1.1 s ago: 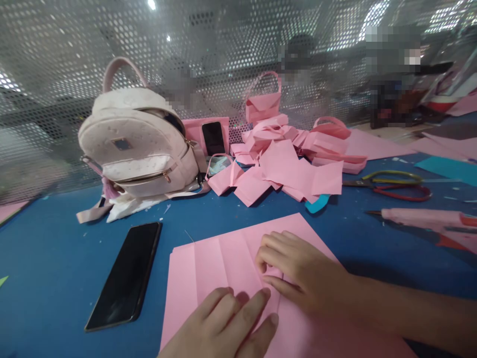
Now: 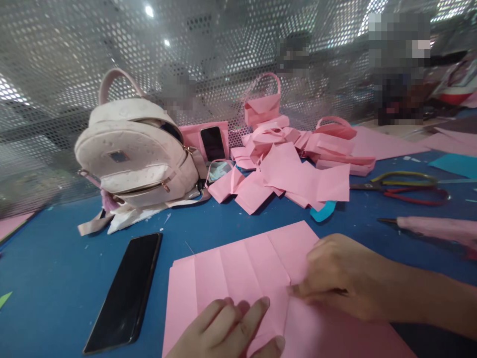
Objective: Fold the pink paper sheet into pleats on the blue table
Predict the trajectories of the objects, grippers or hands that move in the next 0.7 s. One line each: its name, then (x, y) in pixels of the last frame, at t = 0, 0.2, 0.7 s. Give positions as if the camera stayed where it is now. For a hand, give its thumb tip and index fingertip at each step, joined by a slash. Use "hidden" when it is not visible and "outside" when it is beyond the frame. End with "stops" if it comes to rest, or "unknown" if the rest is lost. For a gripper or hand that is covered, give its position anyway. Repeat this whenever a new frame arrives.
pleated pink paper sheet: (255, 296) (257, 303) (267, 324)
left hand: (264, 348)/(280, 332) outside/(286, 341) outside/(288, 349)
right hand: (301, 290)/(301, 301) (306, 288)/(320, 305) (310, 321)/(297, 316)

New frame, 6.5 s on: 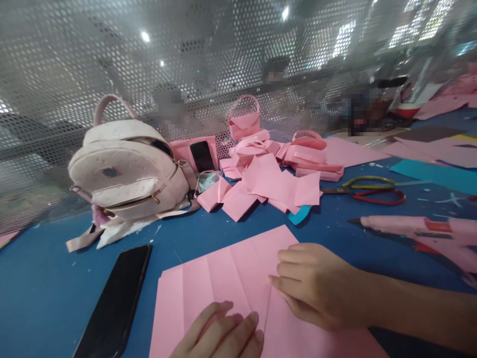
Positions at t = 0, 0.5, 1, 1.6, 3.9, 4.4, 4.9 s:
pleated pink paper sheet: (240, 303) (238, 303) (238, 301) (244, 305) (268, 342) (276, 346) (285, 351)
right hand: (281, 289)/(284, 294) (278, 318)/(262, 313) (282, 300)/(282, 307) (281, 286)/(291, 301) outside outside outside

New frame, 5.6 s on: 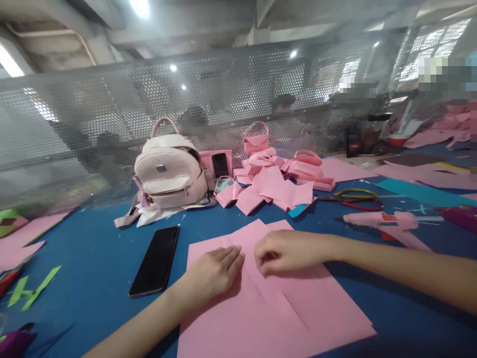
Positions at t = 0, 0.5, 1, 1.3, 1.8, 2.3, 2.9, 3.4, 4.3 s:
pleated pink paper sheet: (272, 280) (286, 287) (284, 286) (278, 283) (266, 281) (265, 272) (264, 271) (261, 270) (266, 274)
left hand: (231, 265)/(245, 254) (245, 284)/(254, 275) (243, 291)/(254, 277) (242, 285)/(254, 268) (244, 279)/(254, 266) (244, 270)/(252, 264) (241, 269)/(252, 263) (241, 266)/(251, 262) (249, 272)/(262, 261)
right hand: (267, 271)/(267, 278) (240, 256)/(232, 251) (241, 256)/(229, 247) (251, 249)/(246, 252) (261, 250)/(257, 255) (255, 252)/(254, 250) (258, 251)/(259, 258) (262, 257)/(256, 260) (270, 267)/(257, 260)

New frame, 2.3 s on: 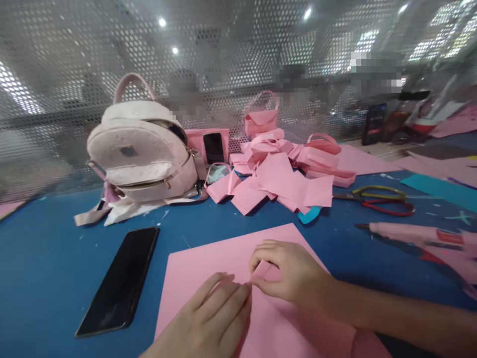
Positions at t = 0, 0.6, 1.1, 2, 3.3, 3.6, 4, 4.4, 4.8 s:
pleated pink paper sheet: (272, 320) (270, 319) (267, 316) (273, 323) (280, 333) (286, 357) outside (261, 306) (255, 320)
left hand: (240, 319)/(253, 302) (237, 317)/(252, 300) (237, 312)/(251, 298) (248, 314)/(267, 298) (259, 351)/(268, 300) (229, 343)/(273, 314) (223, 323)/(220, 292) (220, 321)/(215, 289) (220, 322)/(219, 294)
right hand: (257, 279)/(255, 277) (261, 279)/(262, 289) (267, 289)/(258, 292) (278, 307)/(260, 294) (310, 300)/(311, 309) (281, 299)/(289, 288) (279, 288)/(295, 280) (285, 280)/(277, 258) (286, 295)/(284, 280)

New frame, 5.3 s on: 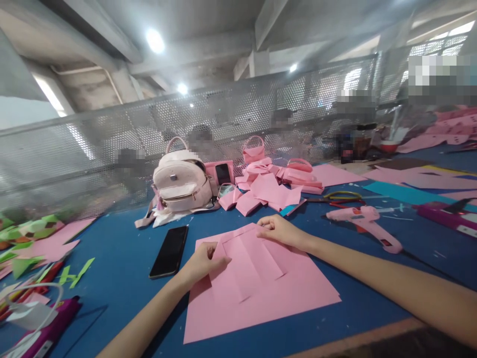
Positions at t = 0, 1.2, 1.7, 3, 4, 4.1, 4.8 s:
pleated pink paper sheet: (246, 261) (249, 293) (252, 292) (245, 297) (242, 269) (242, 268) (244, 257)
left hand: (234, 259)/(228, 262) (234, 254)/(221, 269) (237, 254)/(223, 275) (240, 253)/(230, 267) (217, 237)/(203, 255) (217, 236)/(207, 255) (216, 235)/(214, 251)
right hand: (254, 234)/(260, 234) (259, 249)/(274, 246) (252, 247)/(271, 249) (240, 253)/(247, 254) (245, 231)/(255, 236) stops

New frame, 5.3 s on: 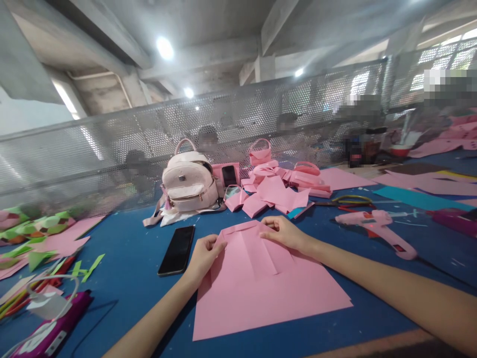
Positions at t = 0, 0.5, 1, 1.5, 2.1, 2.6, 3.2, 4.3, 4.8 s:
pleated pink paper sheet: (247, 253) (248, 251) (250, 251) (251, 268) (256, 271) (253, 267) (254, 263) (252, 247) (244, 249)
left hand: (227, 239)/(226, 245) (226, 239)/(225, 244) (230, 243)/(226, 247) (232, 243)/(227, 257) (233, 243)/(229, 255) (225, 235)/(219, 253) (224, 235)/(219, 250) (221, 234)/(221, 237) (219, 231)/(219, 235)
right hand: (259, 234)/(261, 233) (259, 231)/(269, 232) (259, 234)/(266, 232) (256, 233)/(269, 241) (258, 231)/(272, 240) (258, 227)/(265, 237) (258, 227)/(263, 237) (262, 218)/(264, 226) (258, 228)/(258, 227)

